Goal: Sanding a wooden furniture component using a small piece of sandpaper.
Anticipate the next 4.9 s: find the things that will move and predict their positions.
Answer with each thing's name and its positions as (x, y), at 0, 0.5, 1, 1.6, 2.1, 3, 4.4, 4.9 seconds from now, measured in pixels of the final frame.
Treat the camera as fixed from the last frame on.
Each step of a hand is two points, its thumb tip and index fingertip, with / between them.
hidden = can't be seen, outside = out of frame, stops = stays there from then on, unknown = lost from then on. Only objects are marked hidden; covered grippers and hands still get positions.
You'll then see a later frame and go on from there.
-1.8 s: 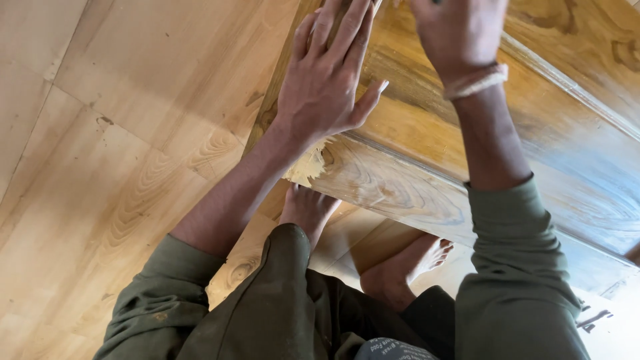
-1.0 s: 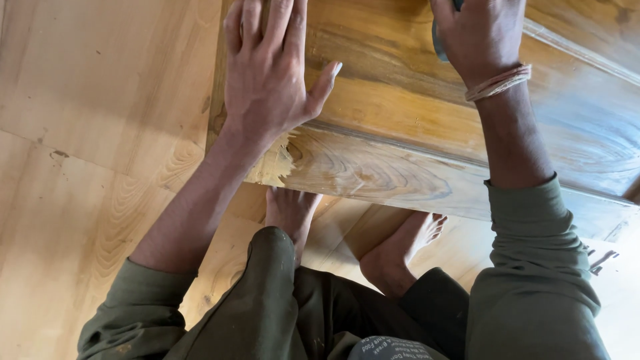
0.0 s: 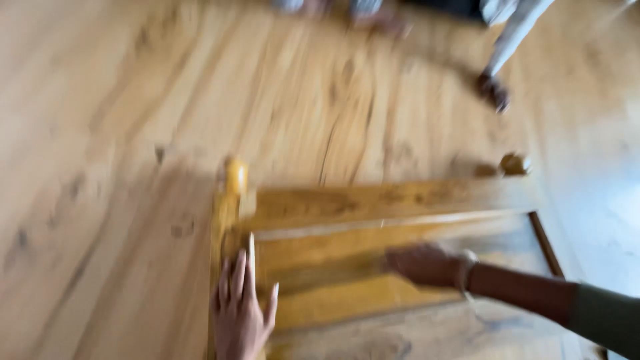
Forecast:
small dark folded sandpaper: hidden hidden hidden hidden (454, 354) (446, 326) (464, 291) (525, 240)
left hand: (275, 288)/(247, 257) (271, 277)/(248, 254) (259, 271)/(246, 249) (274, 284)/(253, 254) (373, 318)/(385, 282) (342, 275)/(335, 236) (270, 264)/(246, 236) unknown
right hand: (409, 277)/(392, 268) (456, 310)/(460, 310) (450, 319)/(440, 309) (455, 334)/(431, 321) outside/(436, 338) (454, 329)/(430, 315) (476, 311)/(466, 294) (533, 258)/(522, 243)

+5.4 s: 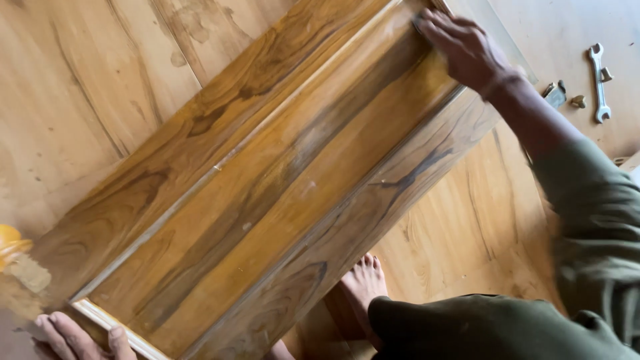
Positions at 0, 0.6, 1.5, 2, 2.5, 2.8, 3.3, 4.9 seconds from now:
small dark folded sandpaper: (421, 22) (432, 30) (312, 90) (320, 93) (356, 82) (201, 203) (282, 140) (161, 231)
left hand: (116, 325)/(56, 315) (133, 308)/(116, 292) (130, 293)/(83, 286) (127, 297)/(79, 287) (124, 299)/(79, 289) (129, 296)/(83, 286) (125, 298)/(77, 294) (94, 311)/(65, 301)
right hand: (443, 44)/(423, 25) (458, 41)/(432, 23) (328, 128)/(307, 91) (340, 121)/(315, 94) (363, 113)/(352, 80) (233, 228)/(197, 212) (300, 177)/(278, 143) (195, 236)/(155, 241)

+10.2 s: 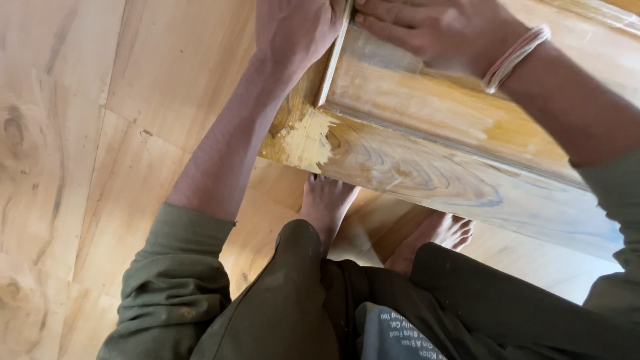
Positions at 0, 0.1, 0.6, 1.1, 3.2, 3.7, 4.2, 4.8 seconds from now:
small dark folded sandpaper: hidden hidden (342, 80) (529, 141) outside outside hidden hidden

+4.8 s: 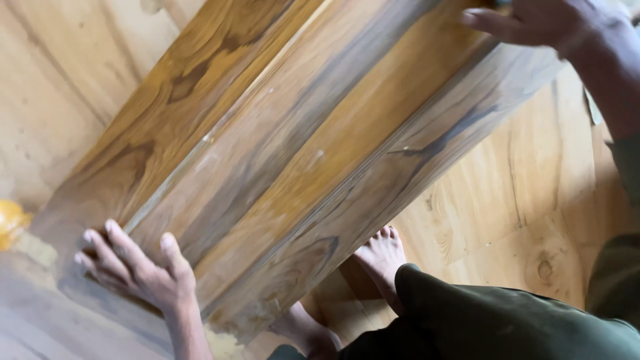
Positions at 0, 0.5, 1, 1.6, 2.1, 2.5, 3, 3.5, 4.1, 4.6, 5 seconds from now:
small dark folded sandpaper: hidden (366, 80) (291, 150) (312, 129) (341, 71) (432, 15) (273, 122) (265, 144) (198, 205) (142, 234) (207, 151)
left hand: (165, 234)/(109, 228) (168, 221)/(113, 206) (176, 214)/(122, 203) (174, 213)/(118, 199) (186, 215)/(123, 185) (185, 215)/(123, 184) (212, 210)/(177, 181) (211, 208)/(183, 185) (175, 228)/(153, 215) (145, 268)/(112, 253) (137, 291)/(102, 262)
right hand: (412, 183)/(403, 165) (371, 146)/(380, 71) (296, 216)/(307, 136) (295, 200)/(324, 130) (297, 129)/(345, 76) (373, 49)/(440, 7) (264, 177)/(287, 112) (254, 200)/(282, 133) (243, 244)/(211, 197) (205, 271)/(162, 240) (241, 201)/(202, 152)

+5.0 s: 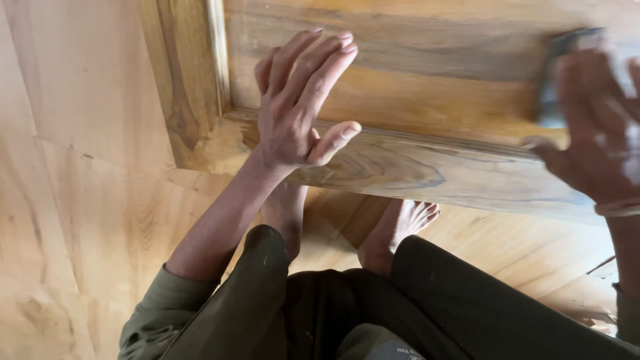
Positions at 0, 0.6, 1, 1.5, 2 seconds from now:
small dark folded sandpaper: (565, 75) (494, 111) (531, 126) (556, 151) (556, 129)
left hand: (358, 123)/(349, 51) (379, 135)/(384, 68) (471, 201)/(507, 132) (508, 222)/(538, 160) (507, 215)/(520, 142)
right hand: (503, 142)/(543, 66) (484, 161)/(485, 117) (538, 149)/(532, 135) (518, 190)/(562, 156) (508, 183)/(558, 138)

